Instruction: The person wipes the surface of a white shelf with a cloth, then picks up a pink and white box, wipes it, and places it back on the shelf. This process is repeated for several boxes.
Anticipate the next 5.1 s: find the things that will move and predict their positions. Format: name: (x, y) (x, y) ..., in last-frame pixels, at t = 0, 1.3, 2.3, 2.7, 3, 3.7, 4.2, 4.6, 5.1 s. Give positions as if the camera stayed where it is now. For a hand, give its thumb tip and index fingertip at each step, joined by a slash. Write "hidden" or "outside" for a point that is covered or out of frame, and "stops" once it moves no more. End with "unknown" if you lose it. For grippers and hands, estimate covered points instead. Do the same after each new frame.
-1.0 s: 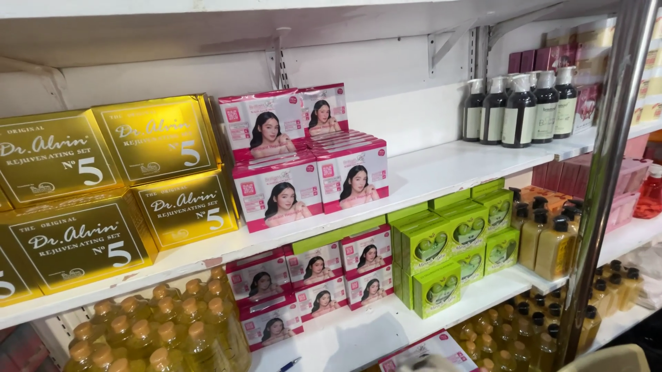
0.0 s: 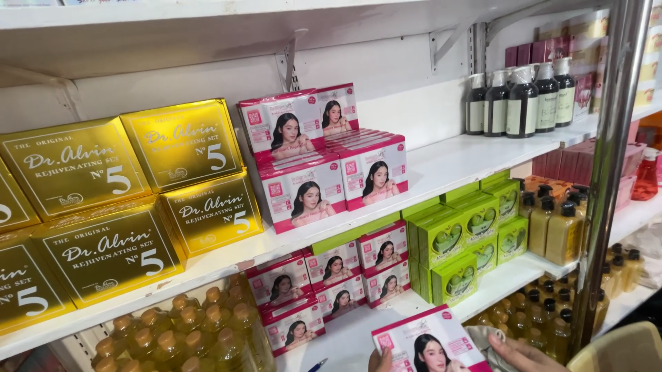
beige cloth: (488, 346) (403, 108) (391, 100) (379, 120) (393, 115) (434, 138) (354, 317) (338, 327) (340, 329)
pink and white box: (429, 345) (365, 96) (345, 107) (338, 108) (346, 106) (339, 109) (339, 109) hidden hidden
left hand: (394, 363)/(398, 355) (356, 101)/(363, 77) (338, 120)/(331, 108) (336, 120)/(326, 109) (342, 115)/(332, 110) (351, 161)/(360, 136) (321, 345)/(320, 320) (324, 347)/(304, 324) (328, 343)/(297, 328)
right hand: (497, 336)/(487, 347) (391, 96)/(388, 97) (379, 99)/(388, 91) (367, 116)/(369, 119) (383, 106)/(384, 105) (427, 137)/(432, 114) (358, 327)/(344, 298) (334, 335)/(331, 297) (328, 331)/(332, 308)

